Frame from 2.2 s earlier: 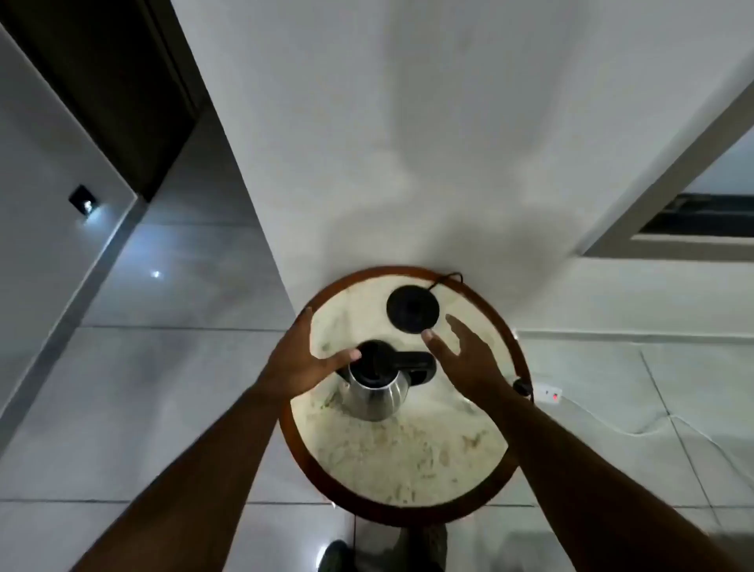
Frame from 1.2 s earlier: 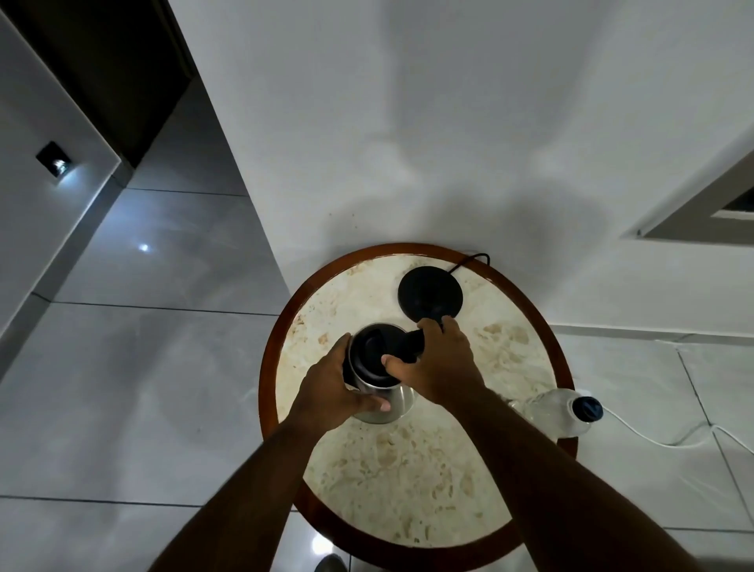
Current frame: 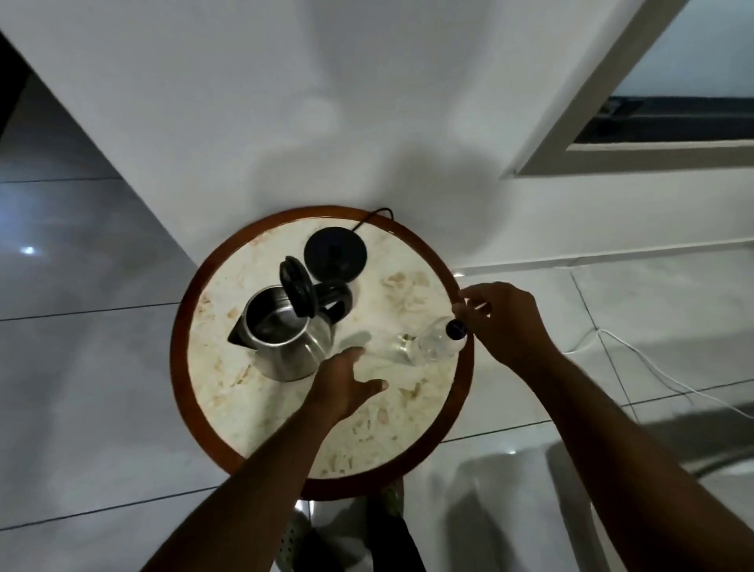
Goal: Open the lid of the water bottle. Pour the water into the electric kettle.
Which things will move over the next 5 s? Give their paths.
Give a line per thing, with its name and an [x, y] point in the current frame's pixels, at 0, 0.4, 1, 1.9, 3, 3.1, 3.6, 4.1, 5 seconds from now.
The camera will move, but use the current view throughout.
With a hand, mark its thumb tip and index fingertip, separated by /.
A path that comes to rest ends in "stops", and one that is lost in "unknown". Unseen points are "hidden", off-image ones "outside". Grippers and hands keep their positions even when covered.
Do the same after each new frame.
clear plastic water bottle: [429, 342] [445, 334] [411, 346] [397, 344] [409, 341] [406, 345] [379, 348] [330, 392] [333, 395]
dark blue bottle cap: [456, 329] [458, 328] hidden hidden [427, 355] stops
left hand: [389, 385]/[360, 349] [450, 359]/[443, 318] [411, 357]/[412, 335] [407, 360]/[402, 334] [403, 370]/[407, 326] [404, 368]/[406, 323] [304, 365]/[288, 359] [278, 347]/[246, 300] [280, 345]/[245, 301]
right hand: [453, 306]/[460, 298] [446, 328]/[460, 332] [445, 342]/[436, 337] [420, 360]/[415, 342] [410, 375]/[423, 334] [399, 381]/[414, 331] [362, 372]/[377, 343] [315, 407]/[324, 383] [309, 390]/[332, 394]

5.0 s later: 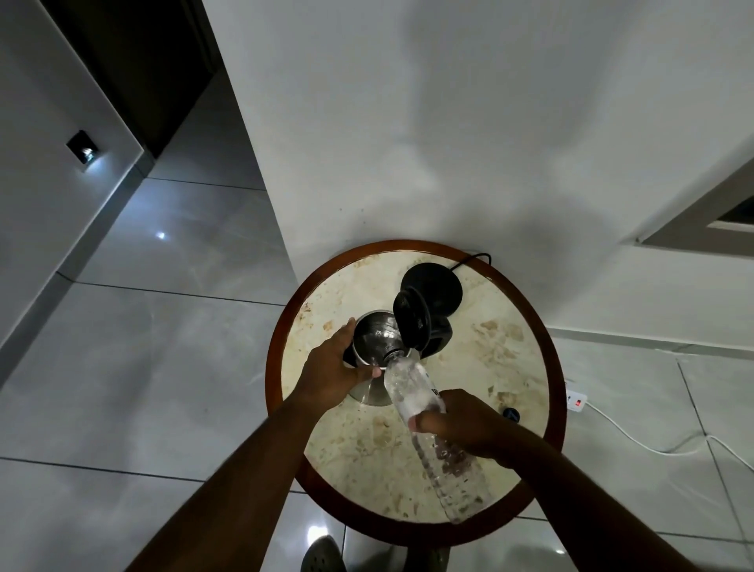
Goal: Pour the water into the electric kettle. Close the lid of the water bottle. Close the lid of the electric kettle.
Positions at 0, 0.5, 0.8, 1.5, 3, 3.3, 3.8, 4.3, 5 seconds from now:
clear plastic water bottle: [434, 434] [416, 424] [410, 408] [480, 374] [497, 379] [499, 379] [509, 381] stops
dark blue bottle cap: [510, 415] [510, 415] [510, 415] [515, 415] [537, 369] [539, 369] [543, 369] stops
left hand: [379, 369]/[354, 319] [399, 389]/[367, 368] [440, 423]/[420, 384] [515, 388]/[508, 347] [539, 402]/[536, 361] [538, 399]/[541, 363] [490, 390]/[468, 350] [390, 371]/[359, 338] [388, 386]/[373, 322]
right hand: [408, 422]/[424, 432] [403, 445]/[417, 416] [402, 441]/[411, 399] [517, 420]/[516, 398] [537, 371]/[528, 358] [528, 366]/[551, 370] [526, 332]/[533, 346] [424, 315]/[431, 300] [385, 341]/[408, 331]

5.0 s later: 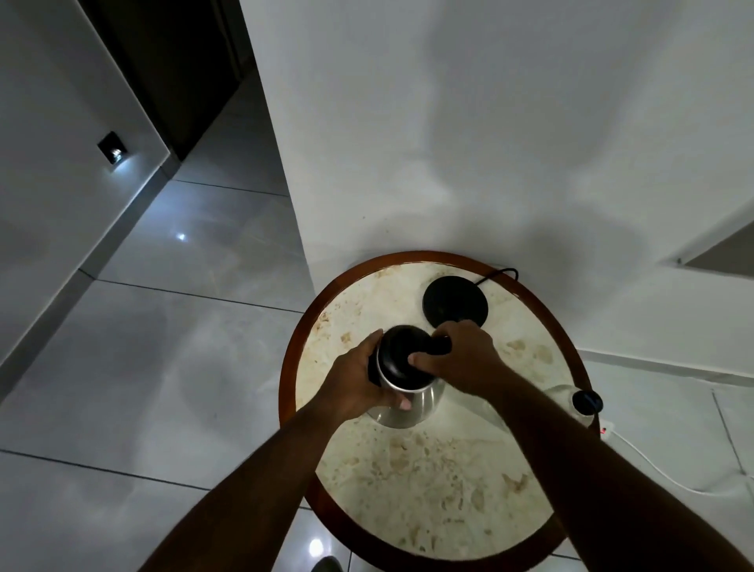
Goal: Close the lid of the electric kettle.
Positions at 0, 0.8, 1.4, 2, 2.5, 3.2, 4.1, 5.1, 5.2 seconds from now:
steel electric kettle with black lid and handle: [406, 374] [413, 374] [478, 270] [475, 280] [480, 278] [469, 279] [472, 286] stops
left hand: [412, 408]/[397, 337] [430, 396]/[409, 319] [497, 279]/[494, 228] [491, 289]/[487, 236] [496, 282]/[490, 228] [480, 281]/[469, 227] [467, 265]/[454, 236] [467, 261]/[465, 236] [467, 262]/[466, 236]
right hand: [411, 359]/[434, 348] [452, 358]/[451, 344] [519, 268]/[525, 255] [517, 278]/[517, 265] [523, 275]/[528, 269] [520, 279]/[532, 272] [511, 275]/[523, 258] stops

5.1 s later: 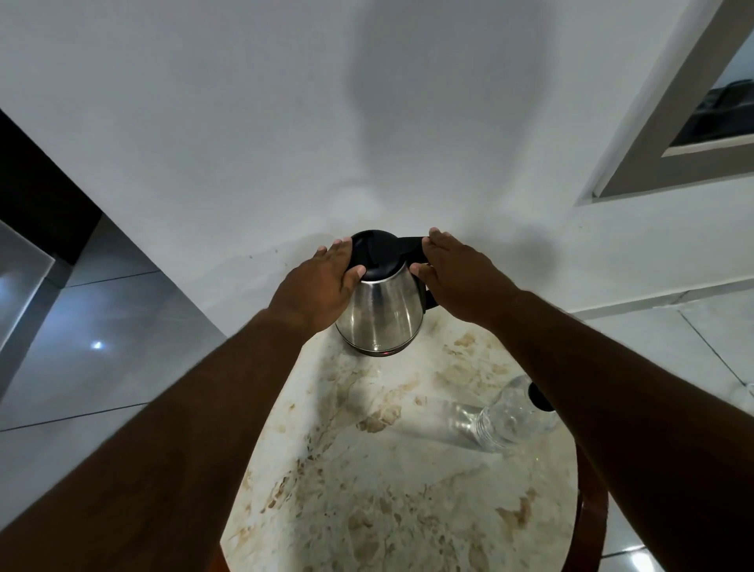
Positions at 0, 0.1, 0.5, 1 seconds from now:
right hand: [416, 264]/[425, 241] [419, 264]/[426, 241] [419, 268]/[428, 239] [415, 283]/[433, 236]

